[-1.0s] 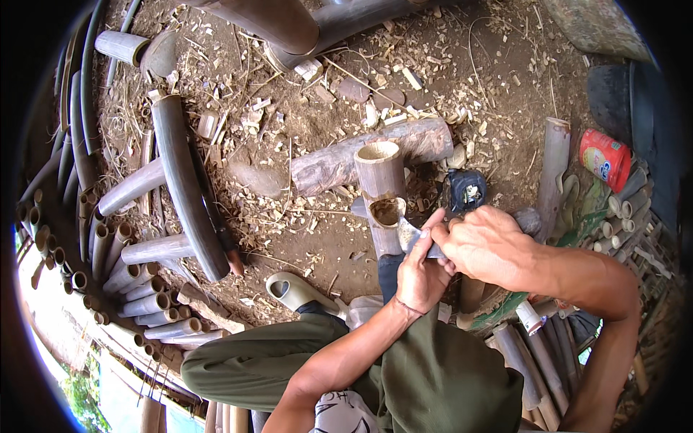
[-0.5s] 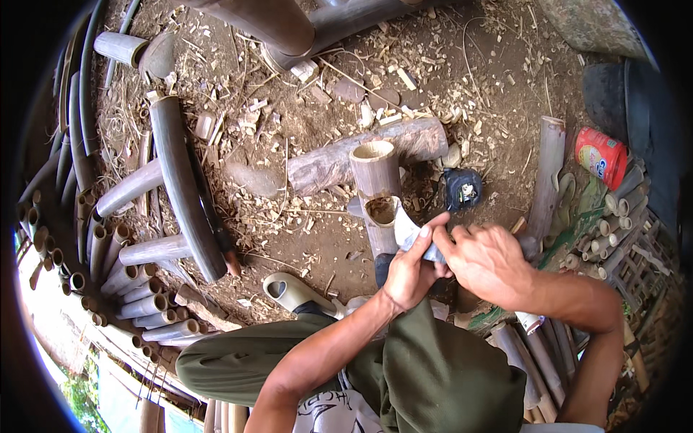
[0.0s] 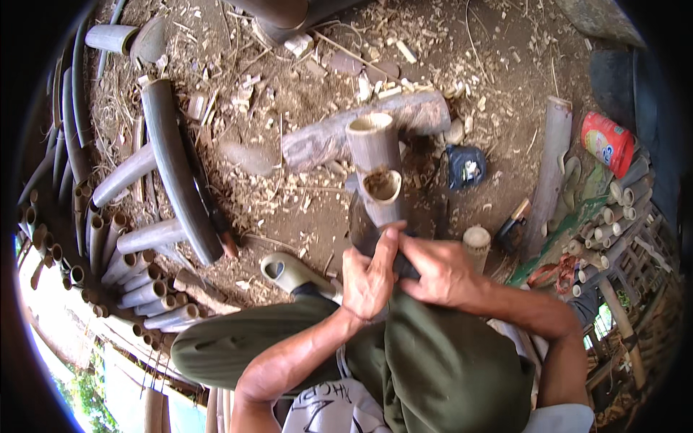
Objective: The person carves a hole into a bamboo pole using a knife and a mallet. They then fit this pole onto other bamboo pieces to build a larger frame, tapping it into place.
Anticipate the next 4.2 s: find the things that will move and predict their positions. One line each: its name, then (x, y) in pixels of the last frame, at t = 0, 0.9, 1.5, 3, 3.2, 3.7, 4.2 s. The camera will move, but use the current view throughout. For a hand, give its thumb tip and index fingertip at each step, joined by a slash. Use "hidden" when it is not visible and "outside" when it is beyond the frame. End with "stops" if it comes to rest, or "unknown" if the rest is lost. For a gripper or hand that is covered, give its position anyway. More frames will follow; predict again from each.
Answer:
curved knife with dark handle: (381, 249) (374, 227) (415, 197) (332, 225) (334, 215) (345, 226) (378, 246)
left hand: (393, 227)/(406, 226) (383, 218)/(376, 237) (419, 189)/(430, 207) (318, 255)/(307, 235) (299, 242)/(293, 222) (301, 230)/(303, 220) (368, 279)/(361, 260)
right hand: (409, 275)/(402, 236) (376, 257)/(381, 224) (436, 218)/(440, 205) (335, 206)/(325, 224) (352, 191)/(329, 208) (375, 211)/(350, 219) (377, 236)/(374, 239)

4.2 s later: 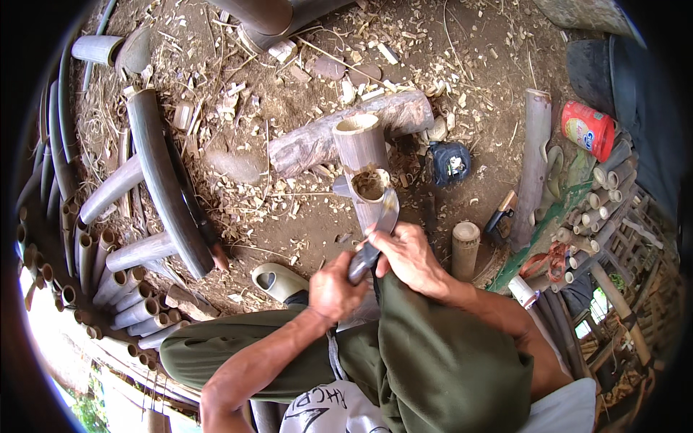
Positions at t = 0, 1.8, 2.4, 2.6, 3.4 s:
curved knife with dark handle: (371, 245) (341, 240) (400, 233) (453, 216) (381, 224)
left hand: (363, 279)/(354, 261) (291, 250)/(298, 241) (397, 276)/(390, 247) (462, 281)/(451, 227) (388, 219)/(387, 242)
right hand: (371, 234)/(367, 238) (359, 234)/(335, 230) (389, 233)/(388, 228) (431, 242)/(433, 198) (390, 244)/(391, 230)

